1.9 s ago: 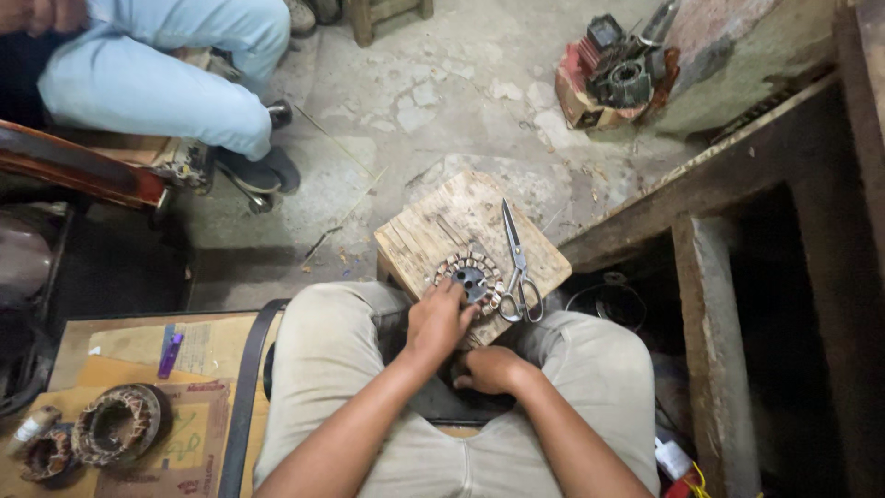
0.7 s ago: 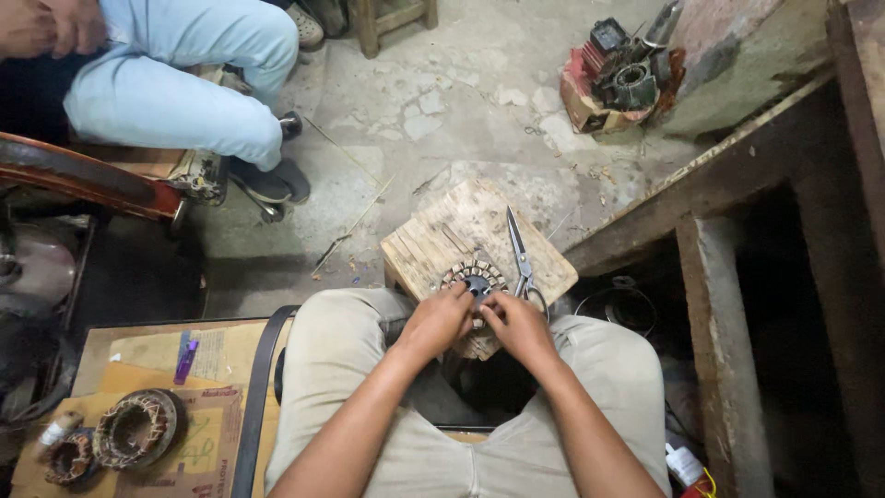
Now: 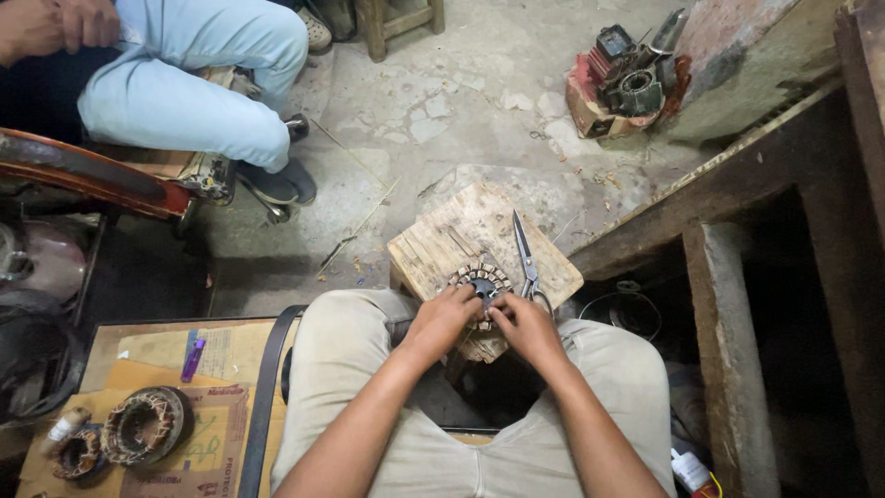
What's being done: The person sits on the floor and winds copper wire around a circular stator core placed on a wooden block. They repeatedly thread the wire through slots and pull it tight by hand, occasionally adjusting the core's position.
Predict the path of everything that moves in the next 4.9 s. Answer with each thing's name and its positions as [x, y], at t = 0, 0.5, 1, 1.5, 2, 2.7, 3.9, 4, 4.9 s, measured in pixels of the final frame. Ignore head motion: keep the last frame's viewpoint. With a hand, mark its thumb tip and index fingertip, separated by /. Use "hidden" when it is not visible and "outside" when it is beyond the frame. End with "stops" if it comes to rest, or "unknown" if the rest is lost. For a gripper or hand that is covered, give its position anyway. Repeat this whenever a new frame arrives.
thin pale winding wire: [484, 310] [482, 316] [474, 315] [474, 321] [475, 322] [472, 322] [495, 330] [509, 340] [483, 348]
left hand: [467, 317]/[475, 309] [471, 319]/[476, 312] [471, 303]/[474, 295] [467, 319]/[470, 312] [470, 322]/[476, 305] [471, 311]/[482, 296] [500, 366]/[496, 290] [505, 382]/[518, 328] [455, 397]/[462, 399]
right hand: [492, 314]/[494, 306] [483, 328]/[491, 316] [474, 322]/[487, 321] [478, 324]/[485, 320] [480, 325]/[485, 321] [477, 327]/[482, 316] [522, 285]/[486, 288] [537, 277]/[511, 264] [500, 353]/[503, 346]

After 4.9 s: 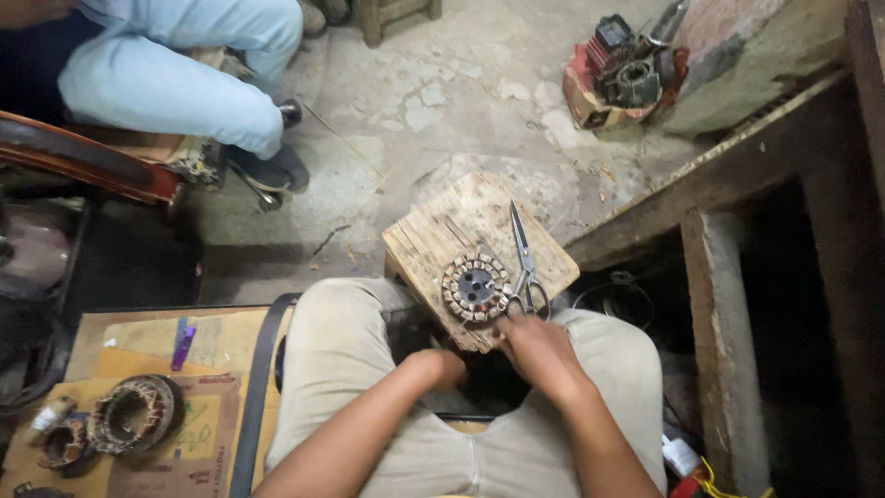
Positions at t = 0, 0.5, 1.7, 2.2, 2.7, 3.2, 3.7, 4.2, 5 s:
thin pale winding wire: [477, 336] [484, 301] [478, 299] [479, 303] [480, 300] [532, 321] [503, 403] [482, 349] [476, 294]
left hand: [448, 384]/[455, 386] [472, 309]/[464, 302] [478, 311]/[470, 306] [477, 312]/[471, 311] [480, 284]/[488, 311] [488, 364]/[487, 383] [484, 403]/[478, 398] [453, 392]/[470, 376] [469, 292]/[462, 287]
right hand: [495, 342]/[498, 334] [495, 294]/[498, 288] [484, 304]/[486, 298] [488, 304]/[488, 297] [484, 319]/[484, 309] [561, 260]/[540, 259] [624, 394]/[591, 376] [503, 327]/[499, 320] [482, 294]/[484, 289]

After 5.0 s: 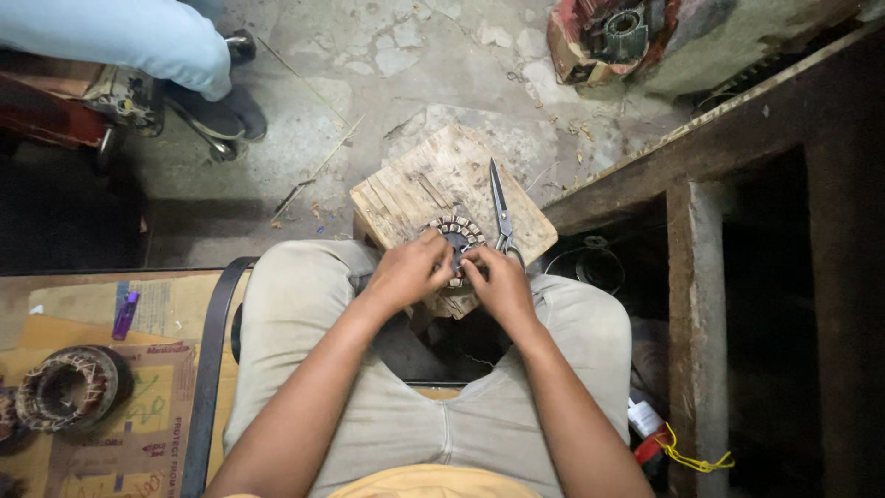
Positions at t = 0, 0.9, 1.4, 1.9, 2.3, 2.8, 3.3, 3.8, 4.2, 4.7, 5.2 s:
thin pale winding wire: [458, 264] [460, 267] [449, 281] [452, 273] [450, 278] [449, 273] [450, 278] [468, 260] [439, 233] [418, 240] [402, 240]
left hand: [450, 263]/[443, 257] [444, 281]/[448, 268] [445, 257]/[447, 252] [444, 272]/[455, 259] [449, 272]/[448, 264] [449, 260]/[448, 254] [447, 271]/[450, 262] [470, 281]/[461, 223] [462, 273]/[438, 199] [408, 226]/[381, 177] [391, 202]/[368, 174]
right hand: [464, 265]/[466, 259] [468, 267]/[469, 261] [455, 282]/[463, 270] [459, 278]/[467, 275] [457, 279]/[463, 274] [449, 279]/[456, 271] [455, 273]/[453, 275] [462, 277]/[451, 263] [473, 265]/[450, 255] [459, 281]/[455, 292] [441, 290]/[422, 295]

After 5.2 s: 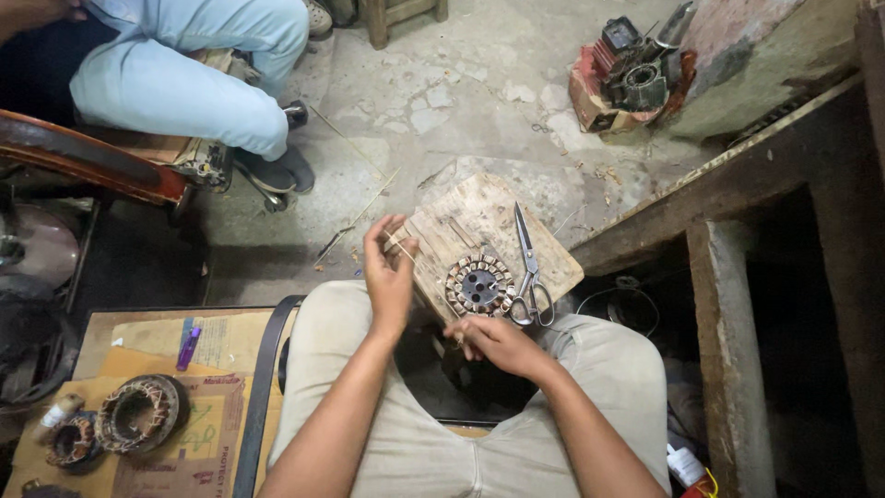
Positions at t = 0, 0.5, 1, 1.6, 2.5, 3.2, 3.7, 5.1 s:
thin pale winding wire: [423, 277] [442, 288] [386, 306] [474, 347] [480, 351] [475, 353] [479, 343] [471, 349]
left hand: [413, 242]/[391, 217] [427, 240]/[393, 213] [307, 227]/[304, 221] [467, 384]/[502, 373] [455, 383]/[481, 386] [451, 375]/[456, 365] [489, 311]/[487, 299] [474, 312]/[463, 303]
right hand: [462, 324]/[443, 329] [502, 340]/[506, 361] [467, 341]/[454, 350] [487, 379]/[466, 367] [491, 377]/[486, 377] [493, 394]/[493, 391] [477, 401]/[480, 395] [471, 391]/[486, 385]

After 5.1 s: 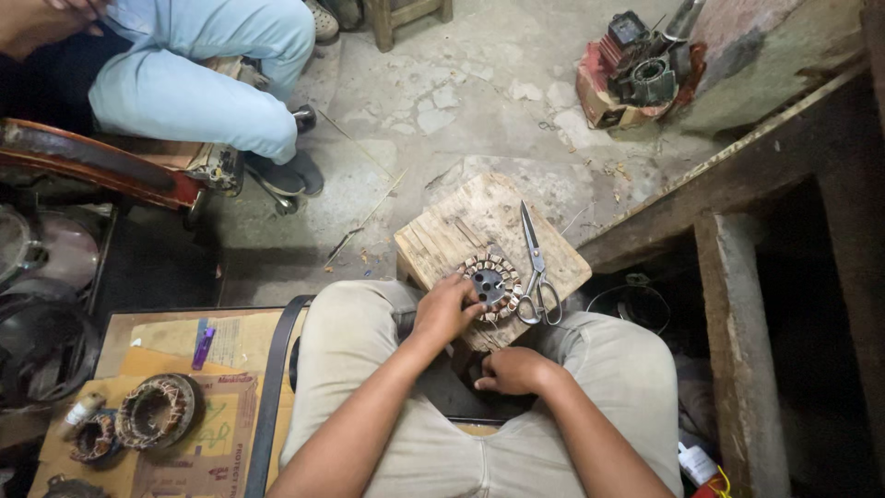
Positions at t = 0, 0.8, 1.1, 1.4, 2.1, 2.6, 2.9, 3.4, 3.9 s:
thin pale winding wire: [478, 346] [514, 288] [490, 299] stops
right hand: [479, 388]/[494, 383] [542, 277]/[555, 250] [500, 303]/[504, 267] [491, 322]/[491, 307] [495, 315]/[495, 302] stops

